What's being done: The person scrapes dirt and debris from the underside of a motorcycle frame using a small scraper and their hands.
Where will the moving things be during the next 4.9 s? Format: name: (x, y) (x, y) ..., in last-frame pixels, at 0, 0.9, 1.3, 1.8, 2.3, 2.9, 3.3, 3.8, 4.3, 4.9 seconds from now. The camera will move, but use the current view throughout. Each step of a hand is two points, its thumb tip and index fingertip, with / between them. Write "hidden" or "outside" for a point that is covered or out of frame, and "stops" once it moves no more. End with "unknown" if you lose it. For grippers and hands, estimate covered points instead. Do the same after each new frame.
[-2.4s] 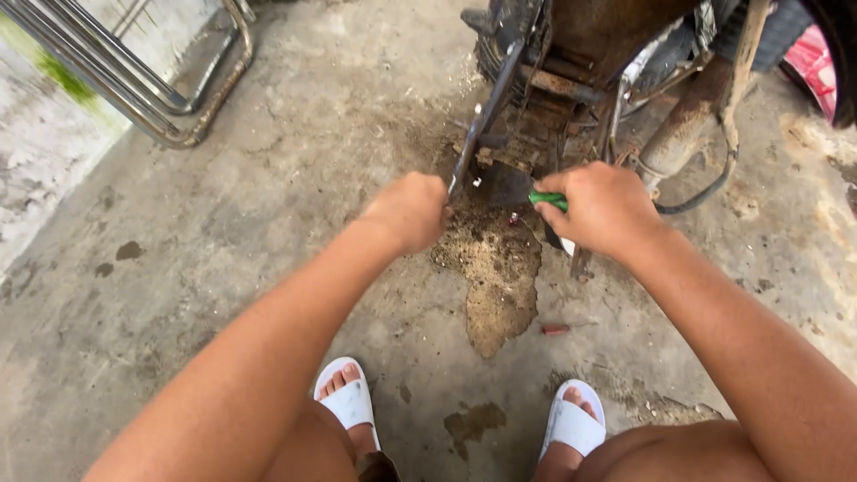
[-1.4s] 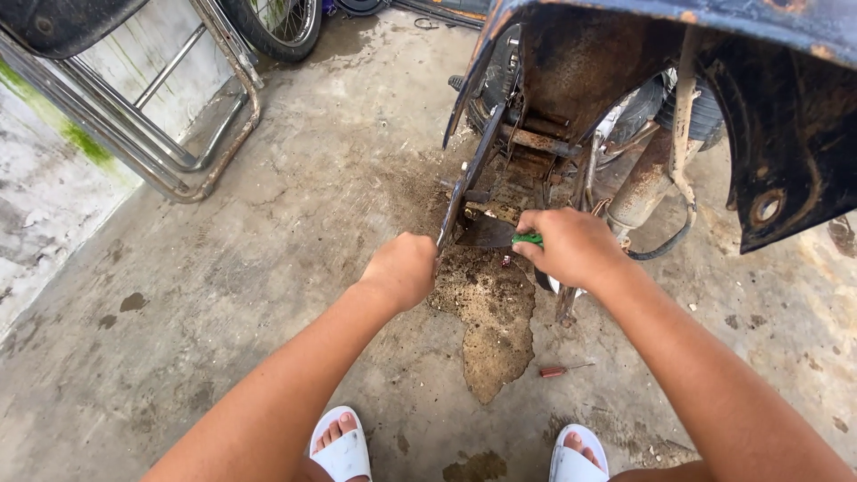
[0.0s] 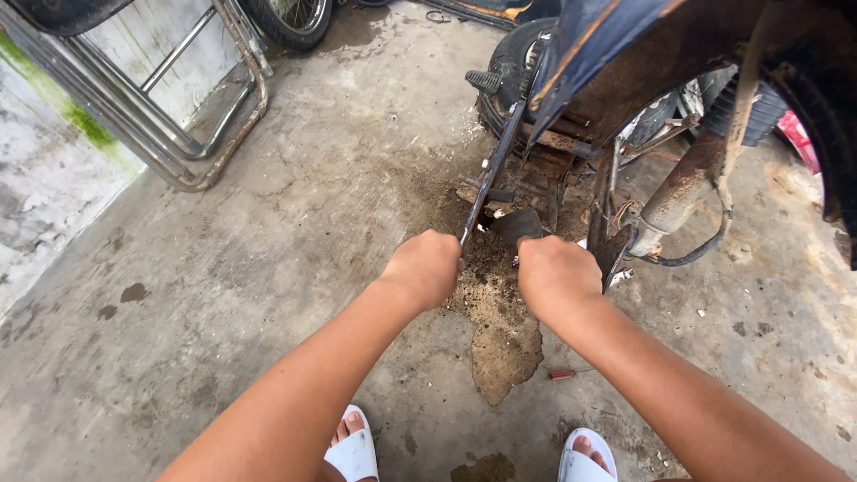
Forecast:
green-handled metal scraper: (530, 240) (525, 228) (529, 232) (529, 229) (532, 232) (545, 226) (540, 227) (525, 194) (540, 231) (525, 198)
right hand: (538, 274)/(532, 268) (532, 264)/(529, 258) (543, 269)/(541, 276) (553, 269)/(553, 277) (548, 249)/(558, 251) (554, 242)/(552, 236) (554, 239)/(551, 236) (546, 226)/(548, 232) (542, 255)/(543, 252) (545, 224)/(554, 236)

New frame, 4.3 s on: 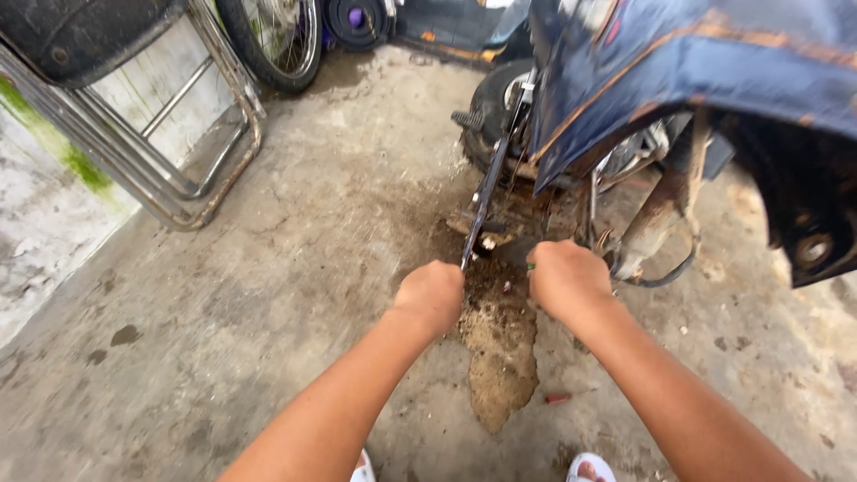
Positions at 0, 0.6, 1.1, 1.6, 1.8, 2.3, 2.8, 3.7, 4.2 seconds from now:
green-handled metal scraper: (529, 258) (513, 229) (532, 249) (532, 252) (528, 263) (536, 257) (516, 245) (513, 251) (511, 283)
right hand: (533, 280)/(533, 278) (533, 252)/(542, 263) (542, 254)/(540, 251) (543, 269)/(540, 264) (540, 280)/(532, 272) (543, 274)/(539, 266) (535, 269)/(538, 276) (533, 262)/(533, 276) (516, 308)/(512, 294)

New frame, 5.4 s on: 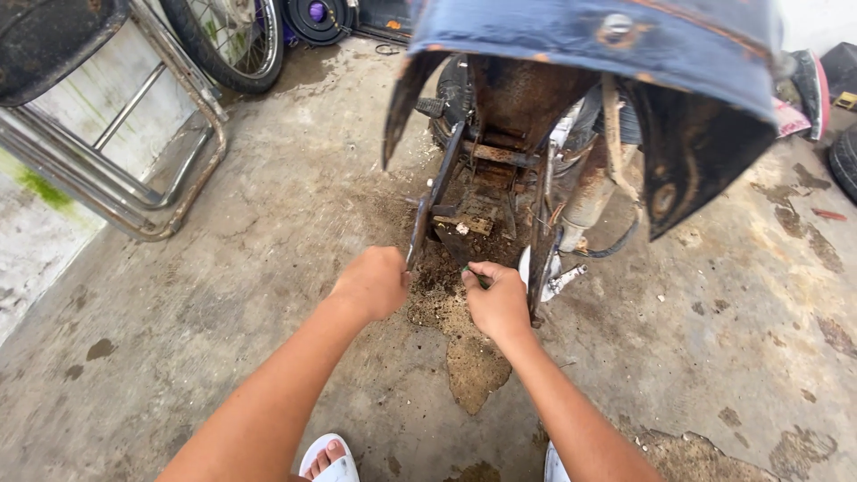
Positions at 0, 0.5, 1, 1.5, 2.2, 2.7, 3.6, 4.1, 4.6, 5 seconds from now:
green-handled metal scraper: (465, 265) (468, 258) (471, 269) (468, 270) (462, 272) (467, 271) (473, 249) (465, 266) (472, 263) (472, 265)
right hand: (461, 279)/(460, 268) (467, 283)/(462, 272) (465, 279)/(462, 272) (459, 297)/(474, 273) (457, 289)/(472, 271) (459, 288)/(476, 273) (477, 266)/(486, 255) (466, 265)/(462, 274) (471, 272)/(470, 272) (467, 286)/(480, 267)

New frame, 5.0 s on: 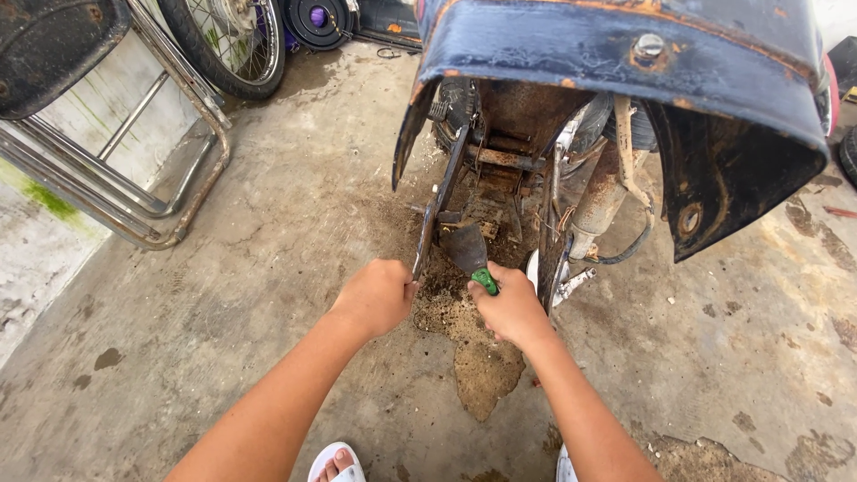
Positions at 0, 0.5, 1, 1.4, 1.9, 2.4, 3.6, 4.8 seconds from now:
green-handled metal scraper: (478, 270) (473, 282) (472, 279) (471, 276) (473, 276) (465, 277) (460, 266) (486, 253)
right hand: (473, 292)/(486, 272) (473, 285)/(468, 284) (467, 294)/(477, 287) (465, 293)/(479, 282) (463, 300)/(479, 278) (457, 302)/(475, 278) (468, 306)/(478, 272) (492, 269)/(498, 244)

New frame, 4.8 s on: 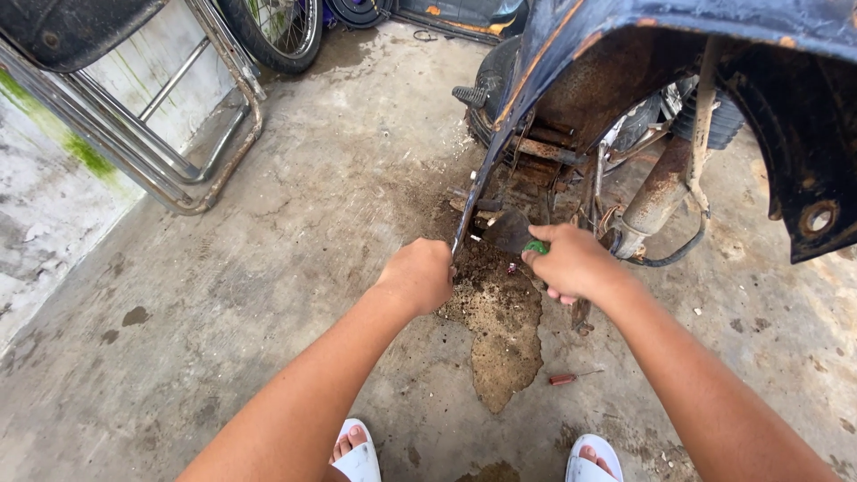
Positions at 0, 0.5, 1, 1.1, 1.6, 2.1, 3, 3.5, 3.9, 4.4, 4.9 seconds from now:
green-handled metal scraper: (529, 244) (510, 245) (510, 238) (517, 238) (536, 248) (519, 270) (519, 242) (509, 251) (527, 246) (523, 247) (508, 253)
right hand: (535, 260)/(540, 236) (509, 260)/(515, 237) (516, 263)/(519, 236) (522, 258)/(532, 232) (554, 276)/(542, 247) (514, 289)/(528, 265) (515, 256)/(530, 228) (512, 251)/(518, 240) (522, 256)/(539, 230) (523, 252)/(532, 234) (506, 255)/(524, 246)

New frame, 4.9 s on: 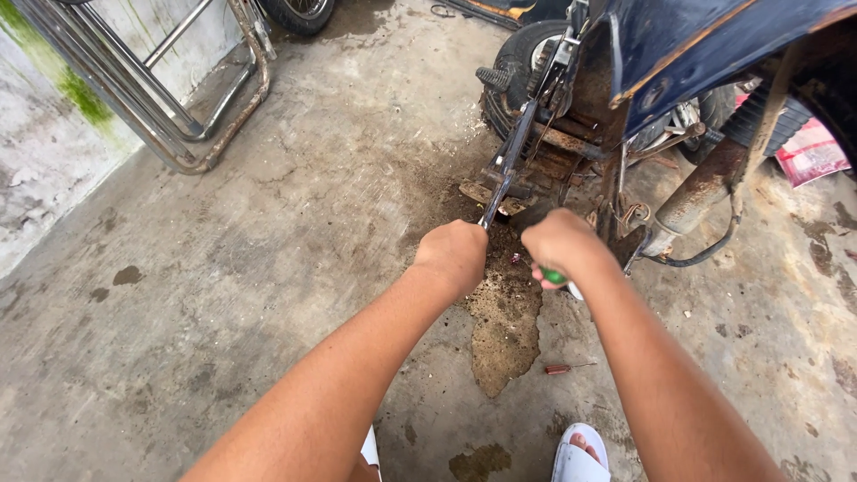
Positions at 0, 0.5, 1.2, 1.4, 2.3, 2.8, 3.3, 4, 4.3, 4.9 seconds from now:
green-handled metal scraper: (534, 241) (562, 242) (551, 233) (551, 232) (543, 249) (558, 232) (543, 246) (551, 256) (542, 251) (525, 255)
right hand: (533, 243)/(549, 235) (553, 251)/(568, 230) (554, 234)/(562, 209) (551, 237)/(560, 210) (545, 245)/(545, 246) (557, 239)/(569, 215) (542, 265)/(555, 221) (560, 269)/(551, 256) (551, 272)/(542, 259) (523, 279)/(529, 271)

